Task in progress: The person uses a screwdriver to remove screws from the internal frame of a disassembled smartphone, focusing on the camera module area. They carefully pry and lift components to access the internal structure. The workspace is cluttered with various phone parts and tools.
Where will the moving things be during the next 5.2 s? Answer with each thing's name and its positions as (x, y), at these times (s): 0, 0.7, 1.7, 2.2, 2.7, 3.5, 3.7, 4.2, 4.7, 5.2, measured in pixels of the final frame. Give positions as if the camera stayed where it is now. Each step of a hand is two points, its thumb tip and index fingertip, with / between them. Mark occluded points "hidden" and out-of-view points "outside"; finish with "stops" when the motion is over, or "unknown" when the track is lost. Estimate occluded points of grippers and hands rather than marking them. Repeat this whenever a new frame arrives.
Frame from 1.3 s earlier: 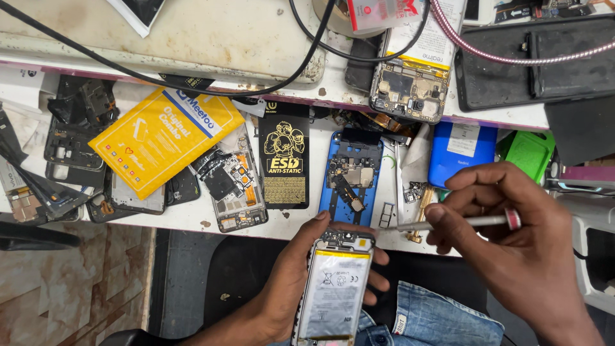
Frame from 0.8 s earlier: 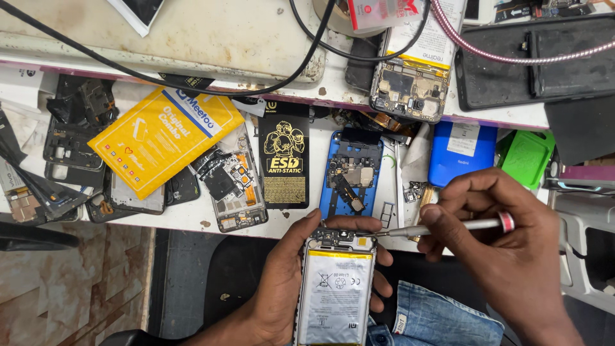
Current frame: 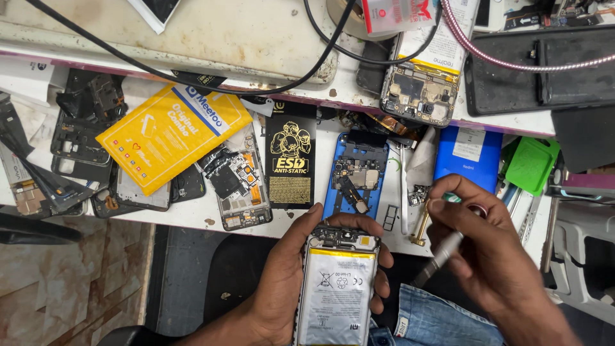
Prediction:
opened smartphone with exposed silver battery: (336, 294) (336, 297) (344, 306) (344, 309) (344, 306) (337, 292) (335, 290) (345, 278) (344, 269) (344, 267)
silver screwdriver with red cap: (444, 250) (385, 287) (417, 299) (421, 300) (430, 299) (446, 268) (432, 257) (460, 238) (467, 235) (450, 227)
small black circuit board: (341, 237) (350, 241) (360, 256) (365, 259) (371, 260) (445, 217) (457, 204) (442, 192) (399, 212) (385, 211)
left hand: (315, 205)/(378, 230) (328, 210)/(376, 230) (343, 218)/(385, 251) (347, 222)/(389, 257) (345, 218)/(391, 250) (367, 248)/(369, 244) (364, 246)/(367, 240) (363, 250)/(364, 229) (343, 219)/(356, 223) (348, 230)/(352, 211)
right hand: (435, 210)/(432, 210) (365, 260)/(364, 235) (380, 268)/(381, 265) (384, 273)/(386, 270) (399, 274)/(399, 267) (458, 217)/(443, 229) (463, 210)/(445, 223) (452, 204)/(437, 201) (416, 229)/(411, 214) (401, 223)/(397, 212)

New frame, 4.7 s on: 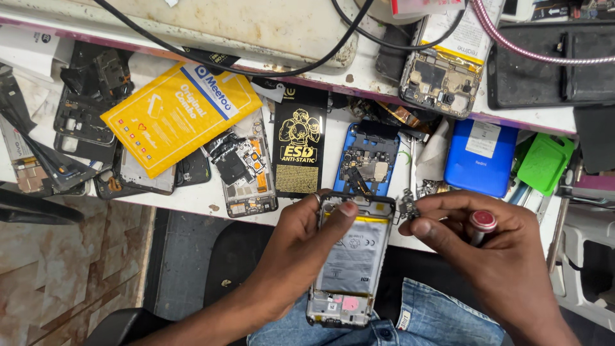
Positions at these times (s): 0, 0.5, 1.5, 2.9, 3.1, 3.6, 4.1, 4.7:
opened smartphone with exposed silver battery: (351, 261) (350, 260) (354, 264) (356, 270) stops
silver screwdriver with red cap: (479, 234) (461, 224) (440, 247) stops
small black circuit board: (408, 207) (394, 205) (376, 207) (366, 216) stops
left hand: (352, 210)/(365, 216) (357, 222)/(361, 203) (355, 215)/(369, 219) (365, 230)/(373, 232) (364, 227)/(372, 233) (366, 228)/(375, 232) stops
right hand: (426, 225)/(421, 209) (410, 218)/(406, 206) (396, 227)/(395, 208) (393, 230)/(388, 212) stops

